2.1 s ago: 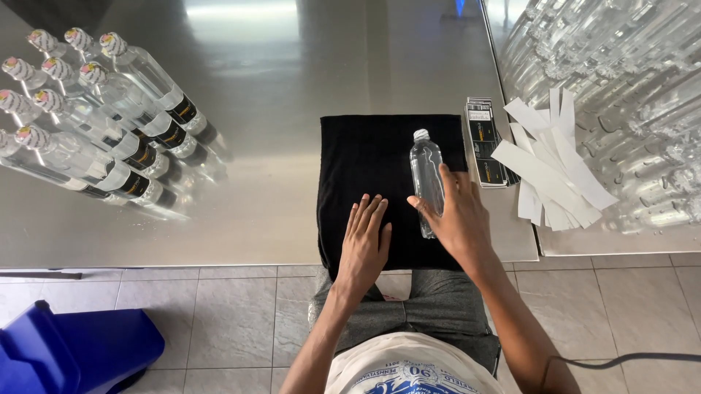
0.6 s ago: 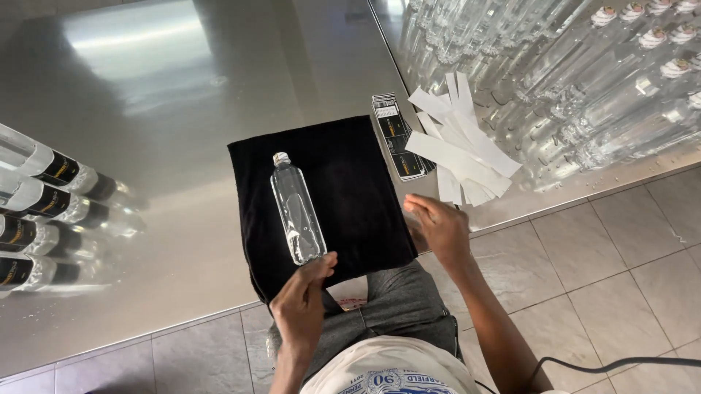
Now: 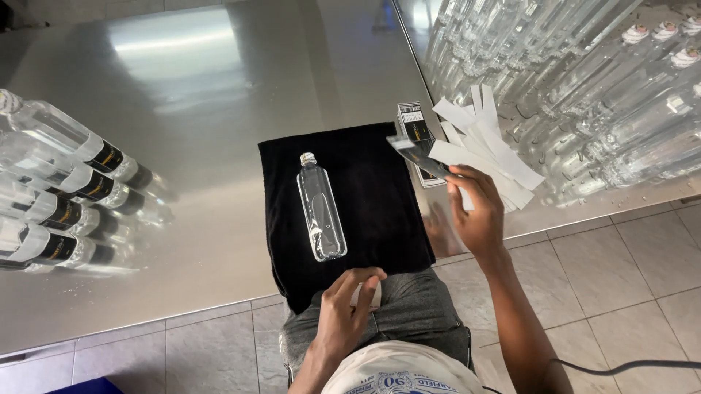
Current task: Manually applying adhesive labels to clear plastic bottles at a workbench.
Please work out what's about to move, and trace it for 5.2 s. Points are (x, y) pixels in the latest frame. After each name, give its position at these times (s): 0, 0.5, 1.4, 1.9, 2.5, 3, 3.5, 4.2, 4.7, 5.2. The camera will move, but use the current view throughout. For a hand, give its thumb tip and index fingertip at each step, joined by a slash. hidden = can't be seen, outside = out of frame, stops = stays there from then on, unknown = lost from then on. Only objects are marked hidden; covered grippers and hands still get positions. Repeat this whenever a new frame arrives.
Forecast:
black and gold adhesive label: (422, 160) (421, 280) (397, 247) (398, 258) (378, 270) (400, 229) (381, 257) (379, 270) (385, 276) (375, 273)
left hand: (372, 280)/(383, 276) (404, 245)/(400, 224) (375, 247)/(376, 237) (378, 249)/(378, 241) (373, 243)/(377, 232) (349, 248)/(339, 238) (364, 255)/(361, 244) (370, 253)/(370, 244) (376, 257)/(379, 253) (349, 250)/(345, 236)
right hand: (453, 183)/(448, 176) (412, 244)/(403, 221) (384, 252)/(386, 226) (381, 259)/(375, 240) (386, 251)/(385, 220) (437, 221)/(456, 204) (370, 255)/(369, 236) (376, 249)/(366, 236) (384, 248)/(380, 244) (399, 258)/(395, 263)

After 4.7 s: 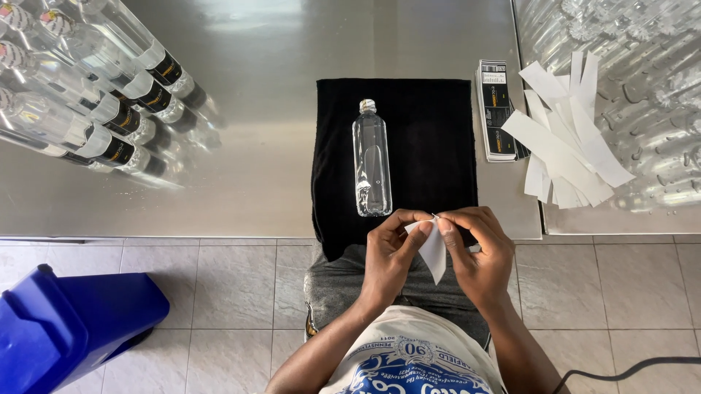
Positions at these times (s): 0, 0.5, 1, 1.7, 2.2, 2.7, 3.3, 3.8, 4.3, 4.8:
black and gold adhesive label: (433, 247) (421, 242) (432, 231) (481, 240) (501, 237) outside (489, 175) (414, 209) (315, 194) (325, 177)
white backing paper strip: hidden hidden hidden (460, 243) (477, 200) (557, 114) (601, 117) stops
left hand: (431, 226)/(434, 223) (401, 213)/(399, 198) (417, 228)/(409, 217) (464, 240)/(471, 230) (464, 184)/(472, 189) (522, 86)/(529, 80) (459, 153)/(484, 162) (390, 220)/(393, 195) (289, 209)/(292, 202) (304, 190)/(305, 197)
right hand: (442, 218)/(438, 214) (455, 232)/(449, 237) (474, 225)/(466, 224) (477, 249)/(474, 244) (523, 223)/(519, 218) outside (513, 244)/(487, 229) (477, 250)/(452, 247) (420, 222)/(414, 201) (378, 206)/(396, 164)

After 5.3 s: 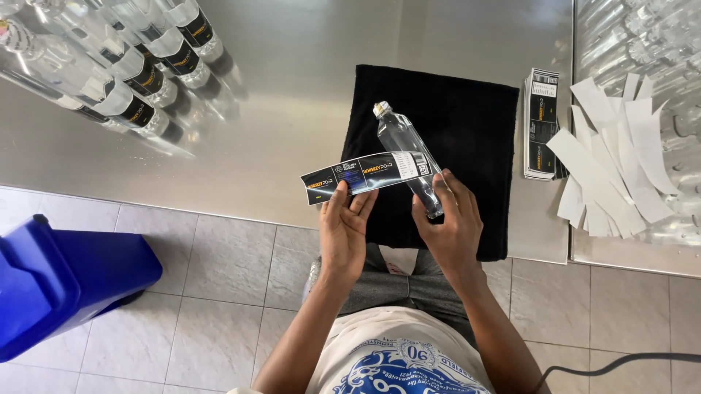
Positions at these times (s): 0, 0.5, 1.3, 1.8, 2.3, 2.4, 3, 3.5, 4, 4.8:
clear plastic bottle: (410, 158) (419, 167) (418, 167) (418, 167) (421, 169) (416, 168) (438, 165) stops
black and gold adhesive label: (367, 175) (384, 179) (400, 189) (406, 189) (392, 176) (405, 179) (418, 176) (444, 198) (439, 194) (436, 195)
left hand: (340, 185)/(342, 188) (358, 190)/(360, 195) (373, 201)/(375, 199) (381, 196)/(383, 194) (369, 189)/(373, 191) (381, 192)/(381, 188) (393, 184)/(395, 183) (418, 198)/(429, 201) (416, 198)/(413, 212) (414, 194)/(408, 217)
right hand: (418, 194)/(435, 180) (407, 206)/(438, 190) (411, 211)/(435, 204) (438, 211)/(453, 206) (420, 226)/(445, 195) (409, 224)/(440, 192) (416, 220)/(432, 205) (482, 205)/(480, 197) (470, 189)/(468, 189) (467, 189)/(468, 189)

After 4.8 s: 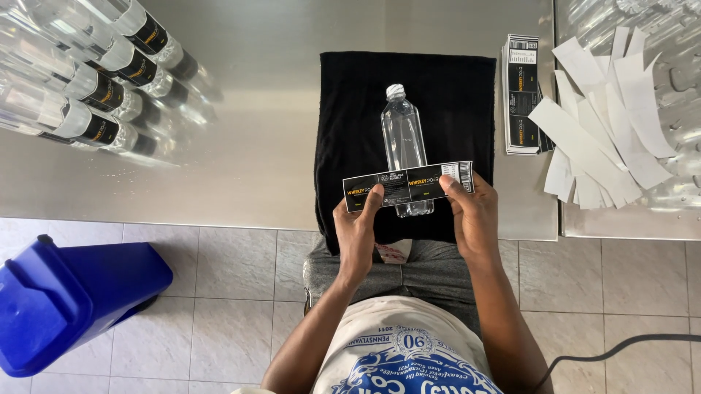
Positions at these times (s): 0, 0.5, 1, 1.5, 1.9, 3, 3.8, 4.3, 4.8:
clear plastic bottle: (405, 151) (405, 151) (405, 151) (405, 153) (400, 153) (386, 220) (484, 201) (485, 286) (428, 341)
black and gold adhesive label: (407, 185) (408, 184) (404, 185) (403, 186) (400, 184) (426, 245) (378, 217) (418, 224) (403, 271)
left hand: (383, 187)/(380, 211) (383, 187)/(382, 206) (386, 179)/(388, 192) (381, 184)/(386, 194) (360, 198)/(383, 193) (425, 228)/(381, 185) (506, 254)/(486, 180) (427, 226)/(414, 207) (432, 249)/(410, 237)
right hand: (440, 175)/(442, 175) (439, 176)/(442, 177) (431, 177)/(437, 176) (431, 206)/(471, 175) (418, 205)/(467, 169) (408, 263)/(445, 188) (447, 222)/(472, 184) (438, 283)/(494, 249) (391, 327)/(442, 323)

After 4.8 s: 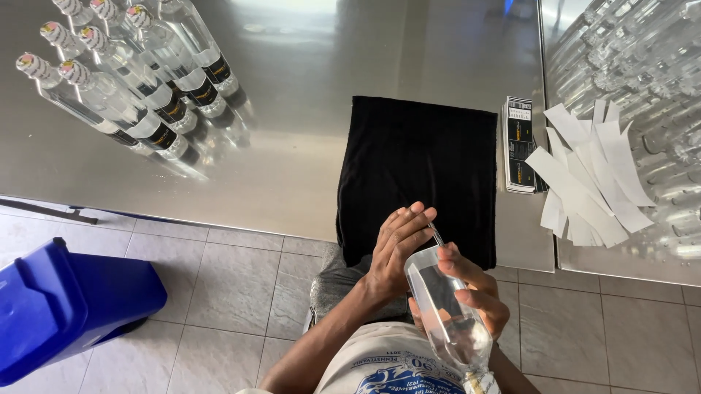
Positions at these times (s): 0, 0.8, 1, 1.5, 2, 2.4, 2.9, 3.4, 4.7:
clear plastic bottle: (447, 310) (449, 311) (450, 322) (430, 311) (236, 154) (182, 97) (163, 85) stops
black and gold adhesive label: (425, 255) (416, 257) (415, 268) (398, 271) (261, 167) (197, 118) (183, 110) stops
clear plastic bottle: hidden hidden hidden hidden hidden hidden hidden outside (410, 188)
left hand: (449, 246)/(431, 231) (433, 257)/(426, 222) (432, 269)/(432, 243) (423, 274)/(415, 254) (278, 165)/(225, 147) (229, 115)/(165, 106) (203, 127)/(190, 131) (285, 173)/(291, 181) (368, 222)/(374, 208)
right hand: (411, 310)/(460, 296) (418, 328)/(462, 305) (418, 332)/(464, 309) (408, 324)/(445, 292) (403, 254)/(418, 204) (452, 244)/(471, 210) (490, 243)/(513, 218) outside (406, 168)/(421, 162)

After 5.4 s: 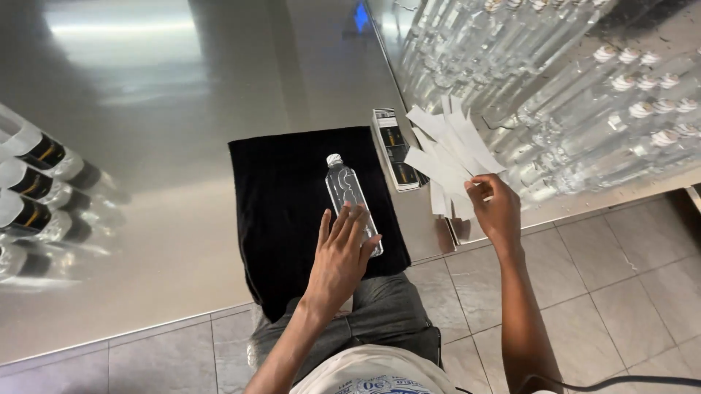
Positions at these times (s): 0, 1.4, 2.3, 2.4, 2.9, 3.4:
pile of white backing strips: (453, 156) (457, 160) (463, 148) (467, 148) (465, 155) (465, 155)
clear plastic bottle: (352, 206) (318, 215) stops
adhesive label with white backing: (395, 150) (365, 204) (343, 234) (341, 235) (339, 240) (316, 271)
left hand: (385, 237)/(369, 214) (373, 248)/(350, 206) (338, 252)/(317, 222) (336, 254)/(314, 225) (339, 259)/(330, 243) (315, 291)/(310, 276)
right hand: (468, 184)/(473, 183) (414, 233)/(422, 221) (447, 173)/(444, 158) (449, 170)/(447, 152) (467, 205)/(447, 200) (387, 302)/(374, 290)

